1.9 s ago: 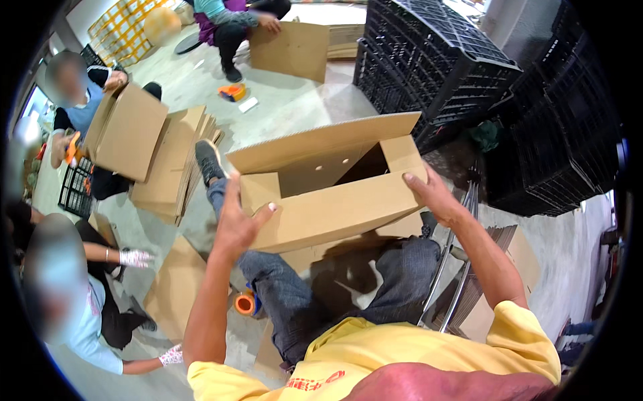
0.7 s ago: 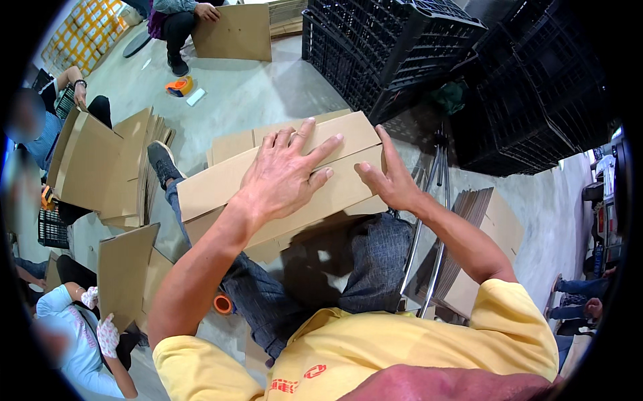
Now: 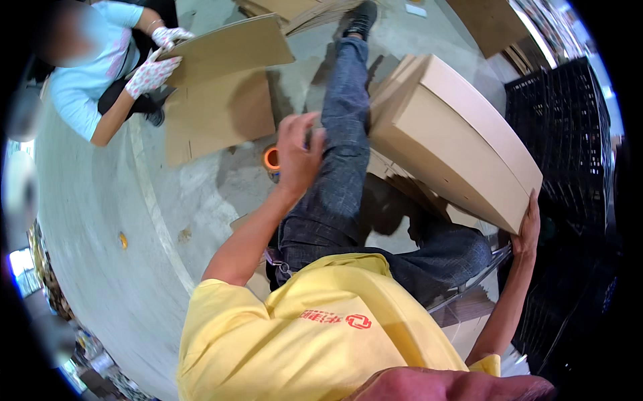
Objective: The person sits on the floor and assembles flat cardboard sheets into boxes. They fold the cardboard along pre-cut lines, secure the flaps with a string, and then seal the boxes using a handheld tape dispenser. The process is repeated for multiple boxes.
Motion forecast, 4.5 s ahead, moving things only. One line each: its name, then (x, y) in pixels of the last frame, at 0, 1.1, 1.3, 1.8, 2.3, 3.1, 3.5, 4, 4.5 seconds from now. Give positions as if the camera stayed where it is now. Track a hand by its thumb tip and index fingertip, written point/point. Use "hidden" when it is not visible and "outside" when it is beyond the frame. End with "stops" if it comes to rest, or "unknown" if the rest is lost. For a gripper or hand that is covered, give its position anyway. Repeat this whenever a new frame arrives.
brown cardboard box: (454, 145) (460, 158) (440, 154) (468, 159) (470, 166) stops
orange and blue tape dispenser: (272, 160) (540, 137) (564, 181) (563, 195) (565, 196) (557, 199) (553, 200) stops
left hand: (326, 138)/(323, 122) (498, 164)/(512, 101) (531, 186)/(549, 143) (534, 189)/(561, 155) (538, 193)/(562, 157) (530, 181)/(553, 179) (529, 183)/(545, 178) stops
right hand: (533, 193)/(519, 185) (525, 184)/(514, 175) (525, 181)/(513, 170) (559, 198)/(540, 188) (560, 187)/(544, 195) (544, 204)/(532, 207) (526, 199)/(515, 205) (491, 179)/(479, 179) (508, 163)/(501, 149)

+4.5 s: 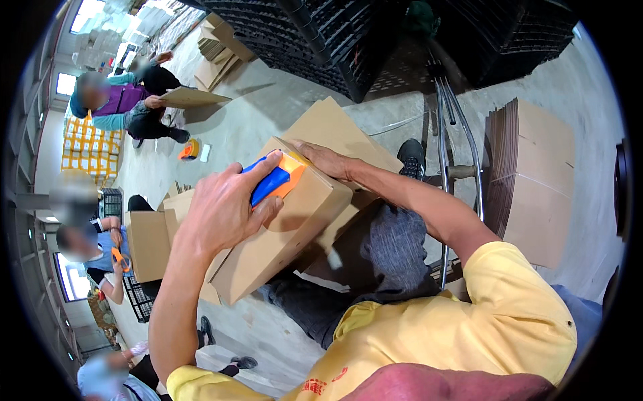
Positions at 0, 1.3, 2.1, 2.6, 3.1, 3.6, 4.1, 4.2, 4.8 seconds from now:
brown cardboard box: (284, 226) (251, 229) (265, 208) (278, 202) (272, 210) (234, 242) (265, 230) (276, 258) (275, 333)
orange and blue tape dispenser: (275, 178) (213, 287) (236, 264) (254, 265) (255, 265) (224, 229) (240, 209) (245, 207) (281, 226)
left hand: (269, 201)/(274, 154) (216, 290)/(215, 262) (254, 269)/(224, 261) (262, 270)/(248, 257) (264, 275)/(251, 263) (241, 225)/(216, 234) (248, 215)/(233, 204) (254, 216)/(238, 200) (279, 230)/(267, 211)
right hand: (302, 138)/(299, 130) (286, 133)/(294, 130) (299, 106)/(307, 111) (307, 99)/(313, 104) (311, 103)/(316, 109) (315, 99)/(319, 105) (417, 118)/(407, 105) (424, 137)/(411, 93) (302, 244)/(271, 186)

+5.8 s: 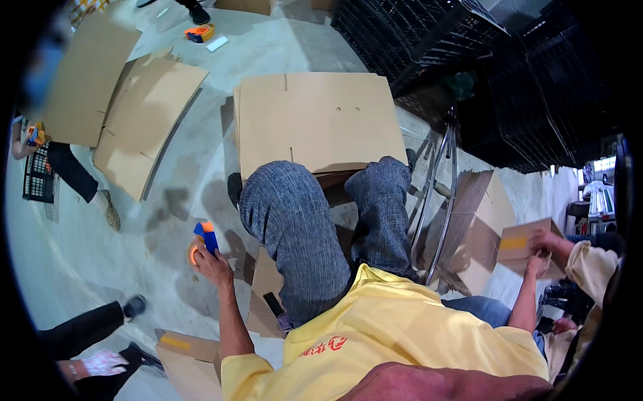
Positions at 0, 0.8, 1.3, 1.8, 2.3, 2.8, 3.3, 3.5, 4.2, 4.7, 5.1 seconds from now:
brown cardboard box: (320, 122) (299, 123) (312, 113) (312, 118) (317, 108) (316, 108) (309, 95) (310, 97) (297, 84) (321, 91) (327, 88)
left hand: (215, 251)/(193, 237) (258, 148)/(245, 136) (250, 134)/(240, 132) (189, 92)/(172, 91) (200, 69)/(169, 73) (197, 91)/(187, 90) (218, 79)/(212, 81) (246, 91)/(230, 91) (253, 82)/(231, 66) (259, 93)/(231, 65) (353, 26)/(340, 20)
right hand: (544, 240)/(552, 249) (399, 127)/(406, 128) (409, 104)/(415, 109) (453, 102)/(436, 104) (426, 112)/(412, 115) (419, 107)/(425, 108) (389, 72)/(393, 69) (356, 87)/(365, 76) (375, 64)/(380, 48) (393, 96)/(391, 85) (391, 92)/(388, 82)

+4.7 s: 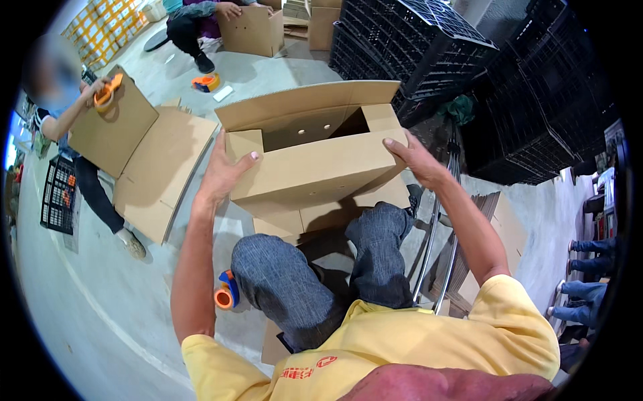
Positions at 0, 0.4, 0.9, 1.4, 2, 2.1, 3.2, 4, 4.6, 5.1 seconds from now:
brown cardboard box: (313, 150) (317, 150) (318, 161) (312, 157) (319, 150) (318, 145) (311, 159) (320, 170) (342, 162) (343, 167)
orange and blue tape dispenser: (227, 292) (227, 292) (227, 292) (227, 292) (227, 292) (227, 292) (198, 189) (382, 107) (392, 112) (393, 112)
left hand: (259, 155)/(235, 126) (338, 82)/(328, 74) (342, 124)/(349, 109) (356, 129)/(363, 107) (274, 242)/(276, 235) (274, 242)/(272, 238) (217, 207)/(188, 175) (366, 131)/(347, 103) (376, 137)/(359, 108) (382, 135)/(360, 106)
right hand: (385, 142)/(385, 129) (383, 139)/(382, 127) (380, 145)/(385, 120) (392, 122)/(382, 130) (395, 113)/(385, 121) (393, 112)/(383, 121) (389, 121)/(379, 128) (376, 123)/(369, 122) (415, 99)/(395, 123) (404, 96)/(388, 115)

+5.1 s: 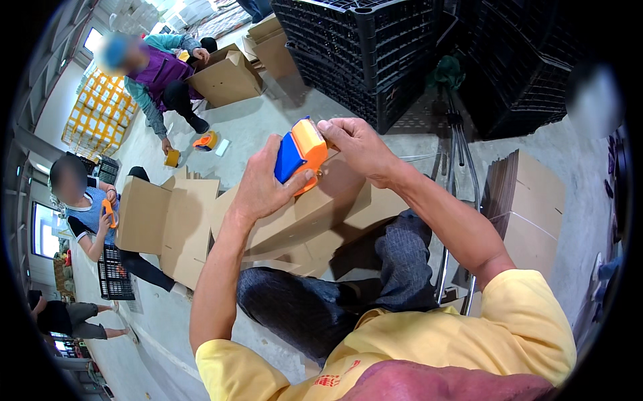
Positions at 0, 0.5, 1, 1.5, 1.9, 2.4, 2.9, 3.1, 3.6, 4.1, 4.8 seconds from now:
brown cardboard box: (299, 206) (299, 206) (299, 206) (311, 199) (313, 198) (313, 198) (289, 220) (274, 230) (247, 233) (237, 230) (297, 200)
orange and blue tape dispenser: (300, 154) (321, 151) (325, 151) (335, 145) (336, 145) (333, 150) (289, 186) (287, 189) (216, 225) (192, 256) (241, 245)
left hand: (313, 173)/(286, 152) (314, 172)/(316, 123) (307, 172)/(320, 135) (311, 166)/(326, 133) (309, 167)/(325, 131) (310, 167)/(324, 132) (283, 193)/(301, 162) (286, 188)/(303, 159) (220, 226)/(239, 200) (206, 265)/(209, 235) (262, 254)/(254, 231)
right hand: (319, 123)/(316, 147) (340, 122)/(347, 136) (382, 114)/(387, 129) (349, 160)/(347, 167) (355, 140)/(352, 140) (346, 154)/(349, 144) (335, 175)/(332, 156) (321, 157)/(321, 163) (325, 153)/(329, 156) (337, 142)/(339, 147) (377, 106)/(379, 115)

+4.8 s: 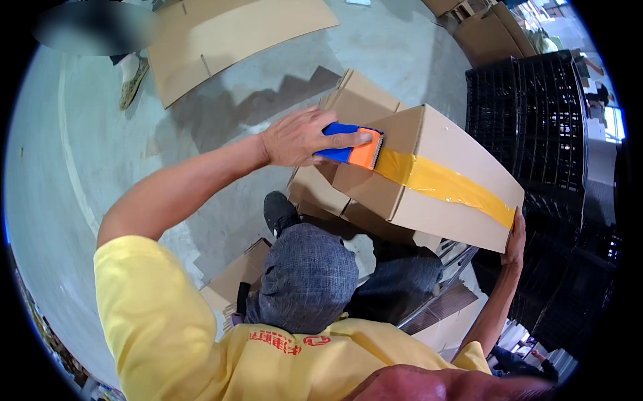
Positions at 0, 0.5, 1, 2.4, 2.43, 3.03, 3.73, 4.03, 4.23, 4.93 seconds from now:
brown cardboard box: (432, 175) (435, 175) (447, 213) (521, 324) (515, 320) (511, 390) hidden hidden hidden hidden
flat cardboard box blank: (342, 185) (342, 185) (342, 185) (342, 185) (342, 185) (342, 185) (342, 185) (388, 174) (382, 165) (430, 223)
orange and blue tape dispenser: (350, 145) (273, 131) (390, 63) (408, 400) (404, 397) (401, 376) (244, 277) (234, 265) (226, 296) (226, 296)
left hand: (321, 155)/(364, 140) (306, 149)/(323, 142) (398, 100)/(358, 46) (296, 162)/(275, 132) (296, 161)/(274, 131) (306, 168)/(290, 140) (225, 209)/(216, 196) (226, 223)/(214, 209) (245, 197)/(228, 181) (305, 117)/(273, 75)
right hand: (519, 209)/(506, 203) (519, 209)/(506, 201) (516, 206)/(503, 196) (416, 222)/(421, 132) (408, 232)/(411, 142) (497, 373)/(523, 381) (428, 206)/(447, 200) (429, 188)/(445, 186) (432, 182)/(450, 181) (517, 228)/(512, 202)

